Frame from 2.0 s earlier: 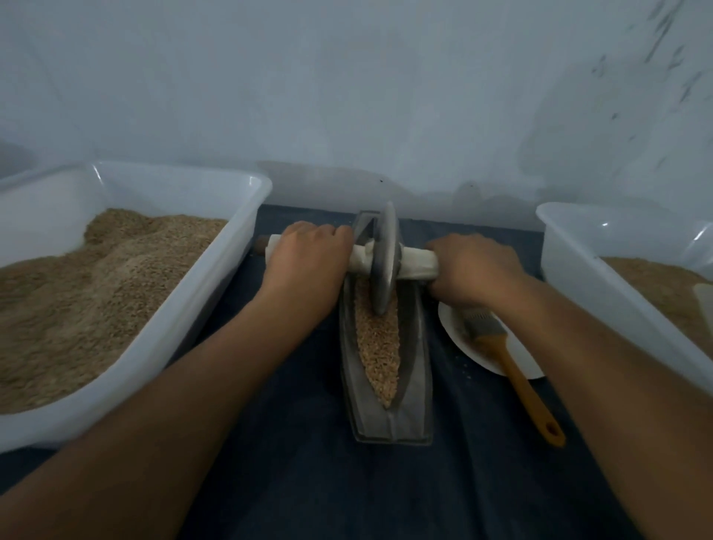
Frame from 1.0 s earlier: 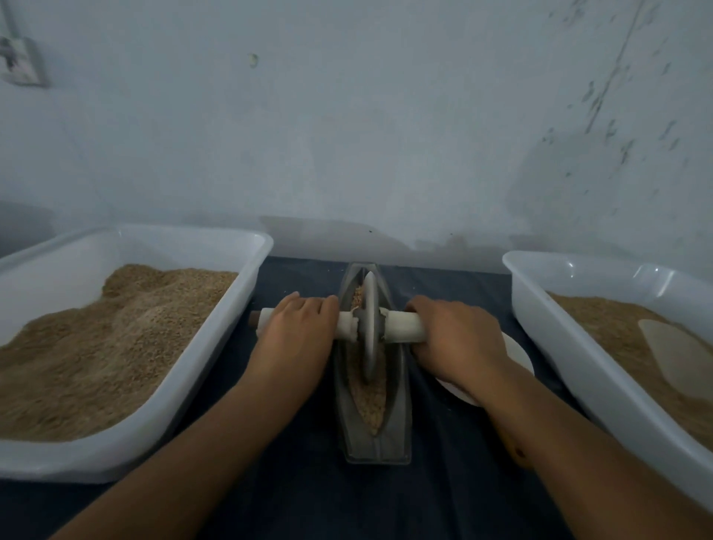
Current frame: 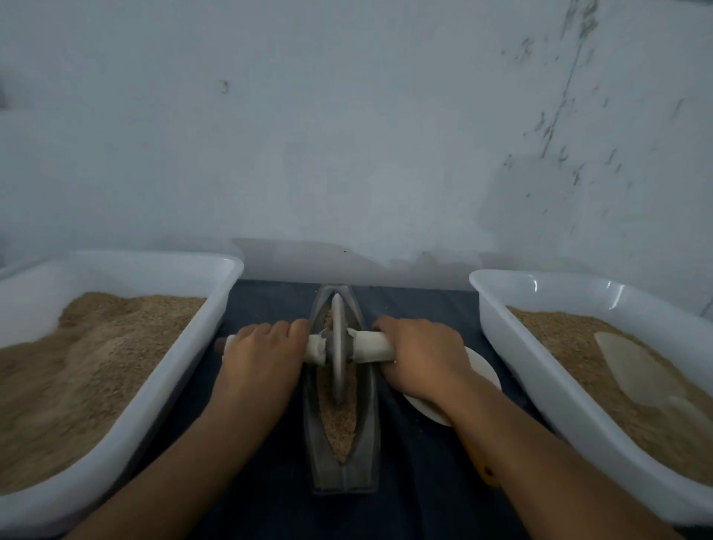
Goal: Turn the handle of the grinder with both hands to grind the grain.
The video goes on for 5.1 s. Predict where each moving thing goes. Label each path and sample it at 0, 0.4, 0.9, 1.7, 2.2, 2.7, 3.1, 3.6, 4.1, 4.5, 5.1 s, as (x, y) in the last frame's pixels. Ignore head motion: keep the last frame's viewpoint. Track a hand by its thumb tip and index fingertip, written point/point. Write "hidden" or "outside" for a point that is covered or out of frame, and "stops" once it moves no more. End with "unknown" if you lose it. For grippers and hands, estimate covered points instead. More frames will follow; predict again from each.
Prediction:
metal grinding wheel with white handle: (338, 347) (345, 367) (343, 340) (343, 341) (350, 368) (341, 334) (339, 321) (345, 356) (339, 351) (344, 326) (343, 346)
left hand: (298, 357)/(306, 324) (301, 381)/(310, 334) (300, 337)/(304, 323) (298, 341)/(303, 330) (307, 386)/(314, 341) (299, 333)/(302, 324) (292, 324)/(296, 310) (298, 372)/(304, 342) (294, 372)/(299, 344) (291, 324)/(298, 299) (300, 353)/(306, 330)
right hand: (379, 356)/(373, 331) (386, 375)/(384, 352) (378, 350)/(377, 330) (381, 352)/(376, 326) (386, 392)/(386, 356) (379, 345)/(375, 327) (379, 337)/(368, 319) (384, 364)/(379, 338) (374, 353)/(376, 337) (380, 344)/(380, 332) (381, 358)/(374, 337)

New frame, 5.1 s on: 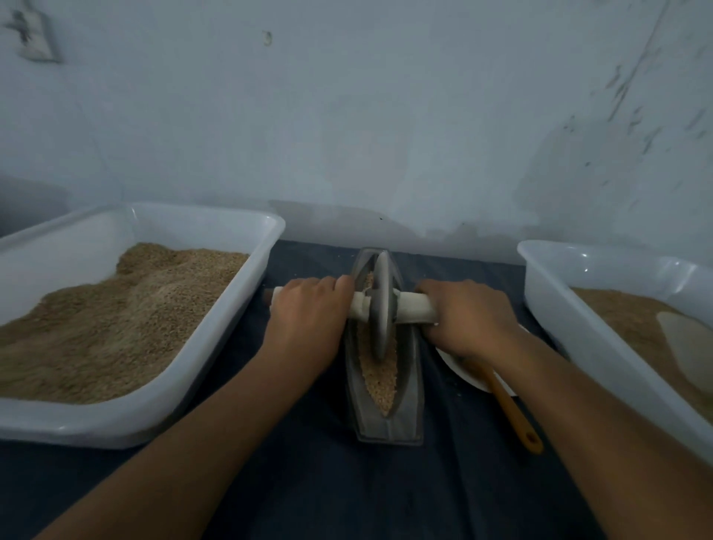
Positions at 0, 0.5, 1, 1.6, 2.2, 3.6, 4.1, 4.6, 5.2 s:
metal grinding wheel with white handle: (382, 306) (379, 322) (382, 299) (383, 297) (382, 322) (382, 315) (383, 306) (386, 283) (379, 310)
left hand: (340, 309)/(347, 288) (334, 343)/(342, 305) (339, 300)/(343, 287) (338, 293)/(344, 278) (339, 337)/(349, 297) (339, 332)/(347, 298) (340, 315)/(346, 290) (336, 274)/(340, 264) (334, 327)/(340, 276)
right hand: (420, 322)/(414, 300) (425, 332)/(424, 316) (415, 313)/(411, 299) (416, 311)/(407, 264) (426, 334)/(425, 309) (424, 329)/(415, 299) (416, 317)/(412, 296) (419, 316)/(400, 264) (420, 323)/(408, 297)

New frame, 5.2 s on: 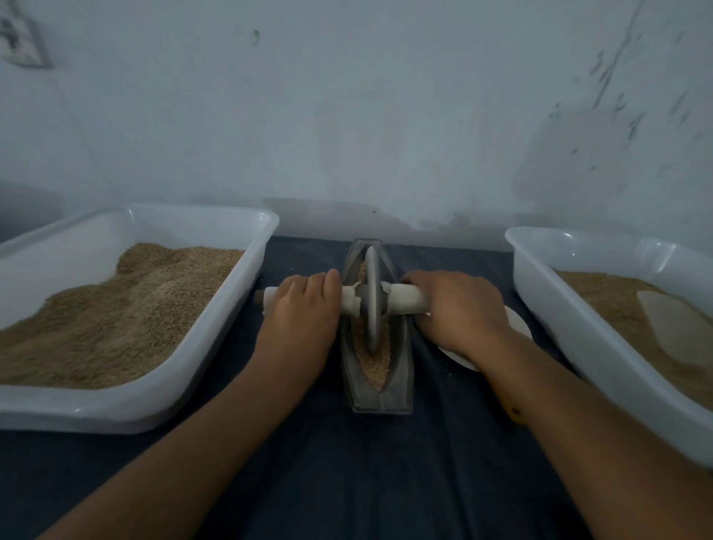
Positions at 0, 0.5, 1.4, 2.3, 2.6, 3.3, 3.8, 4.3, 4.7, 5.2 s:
metal grinding wheel with white handle: (372, 298) (378, 301) (374, 286) (374, 290) (374, 273) (375, 300) (378, 304) (374, 272) (377, 278) (378, 308)
left hand: (330, 316)/(334, 267) (333, 319)/(340, 275) (332, 294)/(337, 276) (330, 299)/(337, 274) (331, 275)/(332, 262) (331, 309)/(335, 278) (329, 328)/(339, 285) (327, 269)/(331, 262) (329, 274)/(336, 264) (329, 338)/(340, 294)
right hand: (412, 309)/(400, 286) (414, 311)/(407, 291) (413, 299)/(401, 280) (409, 301)/(404, 279) (408, 294)/(392, 266) (411, 306)/(406, 287) (415, 312)/(412, 294) (408, 298)/(391, 255) (410, 297)/(395, 262) (420, 318)/(412, 297)

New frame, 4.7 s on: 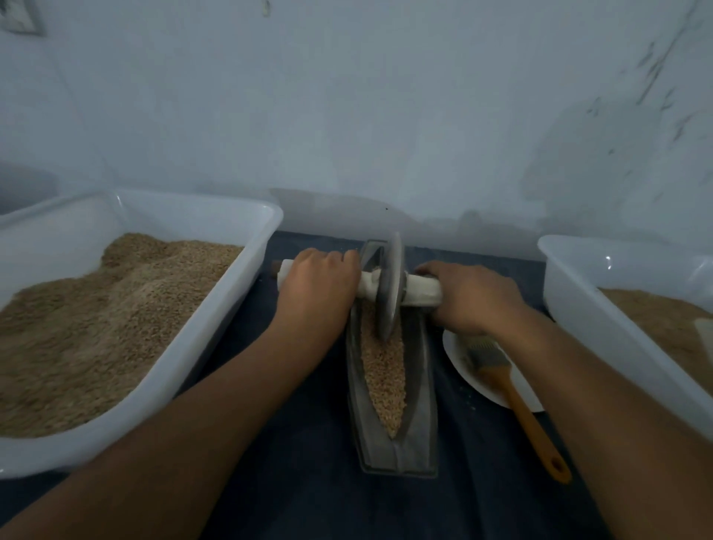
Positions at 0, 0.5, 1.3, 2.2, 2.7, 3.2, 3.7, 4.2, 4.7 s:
metal grinding wheel with white handle: (391, 287) (392, 326) (391, 281) (387, 325) (391, 303) (386, 281) (389, 318) (387, 319) (391, 281)
left hand: (336, 281)/(345, 270) (334, 358)/(348, 307) (342, 279)/(345, 263) (337, 352)/(346, 302) (346, 304)/(350, 283) (341, 277)/(343, 266) (338, 333)/(350, 299) (340, 337)/(348, 298) (334, 278)/(344, 257)
right hand: (427, 310)/(411, 269) (440, 340)/(432, 314) (426, 310)/(409, 248) (438, 339)/(428, 299) (426, 320)/(423, 288) (425, 301)/(412, 279) (433, 330)/(425, 297) (431, 330)/(424, 298) (421, 303)/(407, 265)

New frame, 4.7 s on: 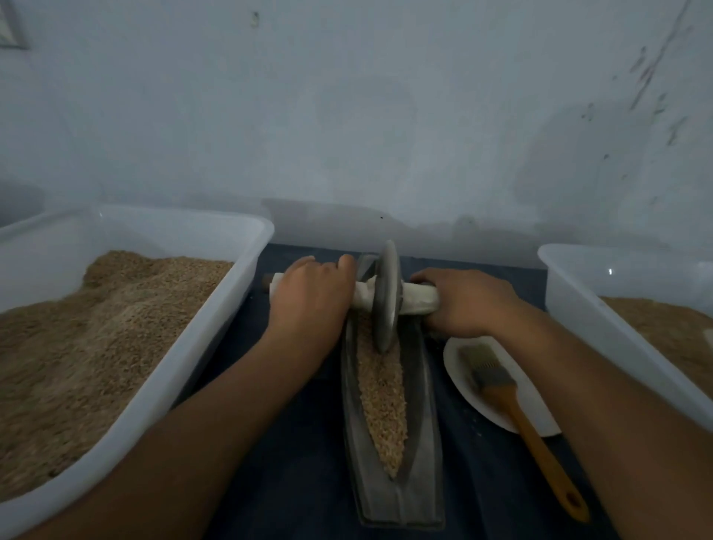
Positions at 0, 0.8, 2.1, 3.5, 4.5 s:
metal grinding wheel with white handle: (388, 296) (396, 349) (390, 321) (387, 297) (384, 335)
left hand: (328, 294)/(338, 273) (328, 370)/(350, 316) (333, 326)/(340, 311) (333, 290)/(338, 280) (329, 351)/(334, 330)
right hand: (420, 319)/(405, 278) (442, 370)/(434, 329) (427, 334)/(419, 301) (425, 318)/(415, 293) (430, 344)/(425, 316)

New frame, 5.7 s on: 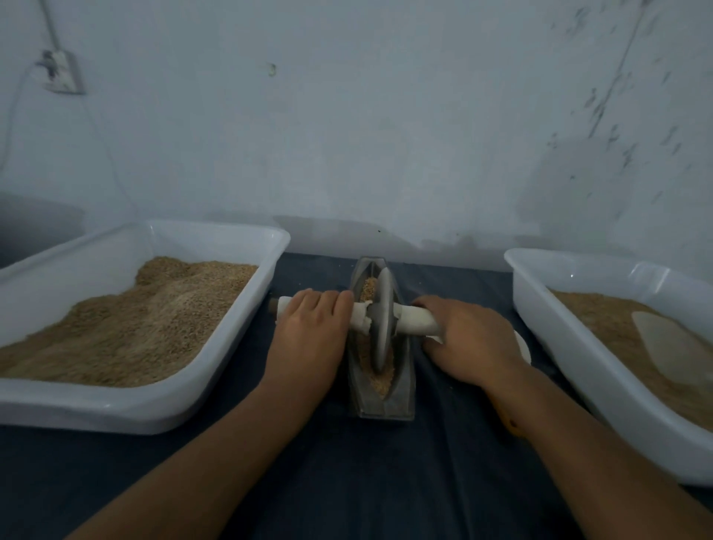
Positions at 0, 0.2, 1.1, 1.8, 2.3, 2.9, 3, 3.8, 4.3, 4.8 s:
metal grinding wheel with white handle: (383, 318) (384, 321) (378, 294) (383, 322) (375, 299) (381, 298) (380, 303) (381, 316) (379, 289) (380, 307)
left hand: (344, 335)/(349, 299) (343, 342)/(348, 303) (341, 295)/(342, 284) (333, 353)/(341, 304) (337, 306)/(341, 294) (340, 308)/(343, 298) (337, 313)/(342, 303) (333, 331)/(340, 313) (332, 290)/(336, 282) (336, 310)/(342, 301)
right hand: (422, 335)/(411, 302) (424, 335)/(415, 306) (412, 310)/(404, 291) (422, 339)/(423, 309) (411, 309)/(405, 289) (412, 311)/(406, 295) (412, 315)/(407, 296) (416, 329)/(412, 304) (417, 313)/(419, 301) (422, 315)/(430, 309)

